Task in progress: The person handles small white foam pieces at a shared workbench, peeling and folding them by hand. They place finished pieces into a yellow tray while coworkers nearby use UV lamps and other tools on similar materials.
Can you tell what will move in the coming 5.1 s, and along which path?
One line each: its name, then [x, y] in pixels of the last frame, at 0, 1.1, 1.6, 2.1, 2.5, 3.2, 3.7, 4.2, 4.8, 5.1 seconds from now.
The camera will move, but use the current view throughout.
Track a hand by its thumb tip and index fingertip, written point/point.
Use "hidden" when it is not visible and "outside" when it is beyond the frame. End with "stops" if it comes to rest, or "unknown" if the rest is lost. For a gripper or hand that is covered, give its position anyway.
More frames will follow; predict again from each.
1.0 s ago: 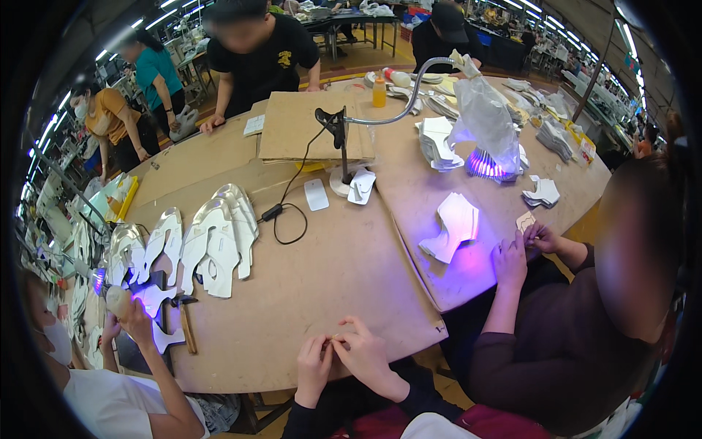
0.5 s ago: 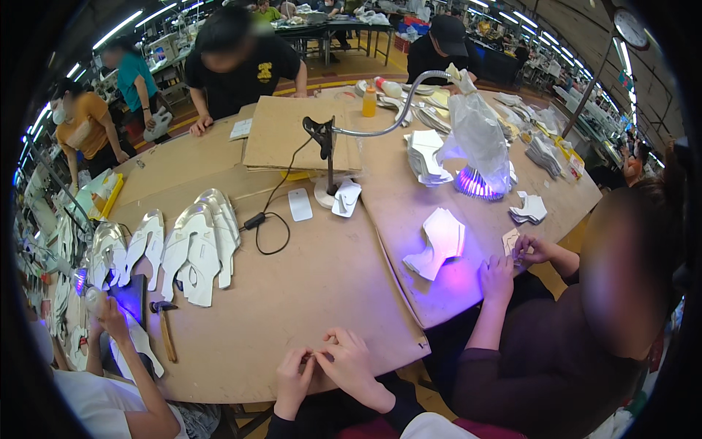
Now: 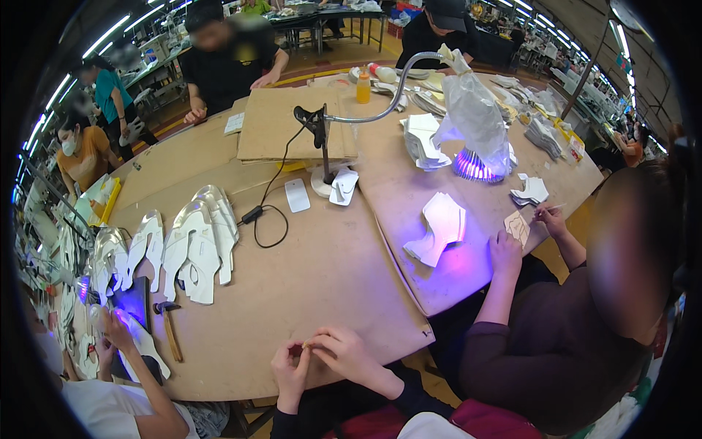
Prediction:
small yellowish scrap: [305, 346] [318, 377] [326, 384] [335, 391] [338, 386] [339, 365] hidden hidden hidden hidden
left hand: [307, 348]/[302, 344] [318, 383]/[313, 357] [334, 389]/[340, 382] [340, 396]/[343, 385] [340, 393]/[345, 382] [347, 384]/[357, 375] [342, 411]/[341, 412] [315, 396]/[311, 393] [285, 391]/[281, 385] [294, 386]/[287, 380]
right hand: [316, 351]/[316, 343] [323, 380]/[314, 368] [331, 388]/[322, 377] [334, 394]/[322, 382] [336, 388]/[328, 379] [336, 369]/[327, 356] [277, 410]/[281, 412] [276, 390]/[279, 388] [283, 417]/[282, 414] [284, 416]/[291, 407]

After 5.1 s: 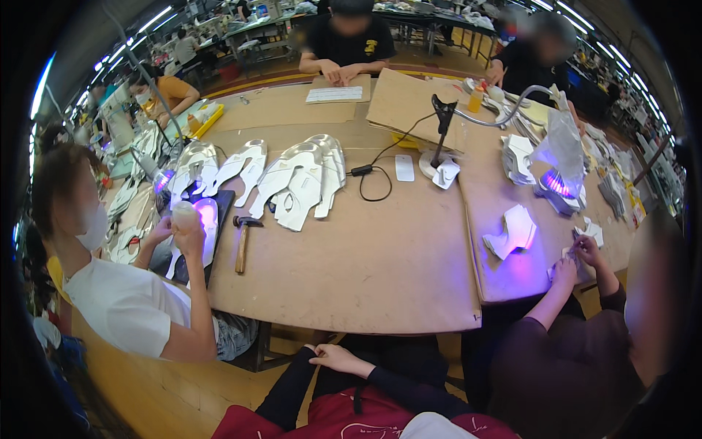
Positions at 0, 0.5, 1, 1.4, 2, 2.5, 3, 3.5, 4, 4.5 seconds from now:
left hand: [327, 340]/[320, 333] [339, 345]/[329, 336] [347, 358]/[333, 349] [355, 369]/[336, 360] [357, 378]/[321, 366] [363, 378]/[327, 373] stops
right hand: [308, 361]/[317, 357] [315, 349]/[313, 346] [377, 351]/[375, 347] [395, 298]/[395, 296] [396, 296]/[396, 294] [401, 297]/[400, 295] stops

